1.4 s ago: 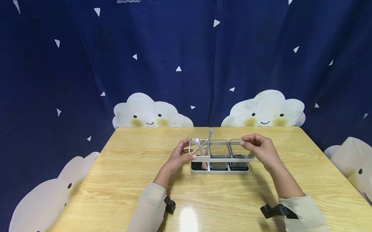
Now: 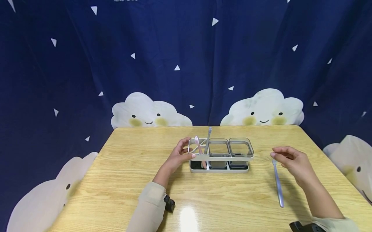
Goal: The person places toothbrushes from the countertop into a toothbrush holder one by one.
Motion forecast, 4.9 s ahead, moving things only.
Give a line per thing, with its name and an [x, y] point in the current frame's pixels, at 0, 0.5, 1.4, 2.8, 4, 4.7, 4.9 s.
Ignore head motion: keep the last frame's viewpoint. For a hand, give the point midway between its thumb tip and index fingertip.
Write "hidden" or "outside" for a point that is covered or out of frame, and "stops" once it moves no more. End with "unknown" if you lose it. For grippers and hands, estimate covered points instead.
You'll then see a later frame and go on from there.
right hand: [274, 152] [279, 154] [281, 161] [278, 171] [274, 174] stops

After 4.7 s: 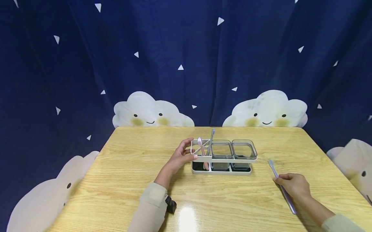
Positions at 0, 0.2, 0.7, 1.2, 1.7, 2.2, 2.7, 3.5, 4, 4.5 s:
lavender toothbrush: [281, 186] [281, 187] [285, 186] [288, 180] [291, 175] [289, 169] [283, 166] [270, 161] [263, 155] [256, 149]
right hand: [277, 178] [278, 179] [280, 178] [284, 171] [287, 165] [285, 160] [279, 156] [267, 151] [262, 148] [256, 143]

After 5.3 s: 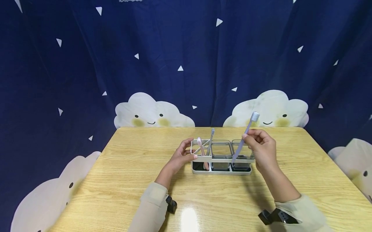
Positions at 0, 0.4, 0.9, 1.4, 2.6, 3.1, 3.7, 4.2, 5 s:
lavender toothbrush: [244, 138] [239, 135] [231, 134] [222, 135] [214, 142] [211, 146] [208, 149] stops
right hand: [246, 134] [241, 133] [235, 131] [227, 133] [216, 140] [214, 143] [210, 147] [212, 147] [213, 146]

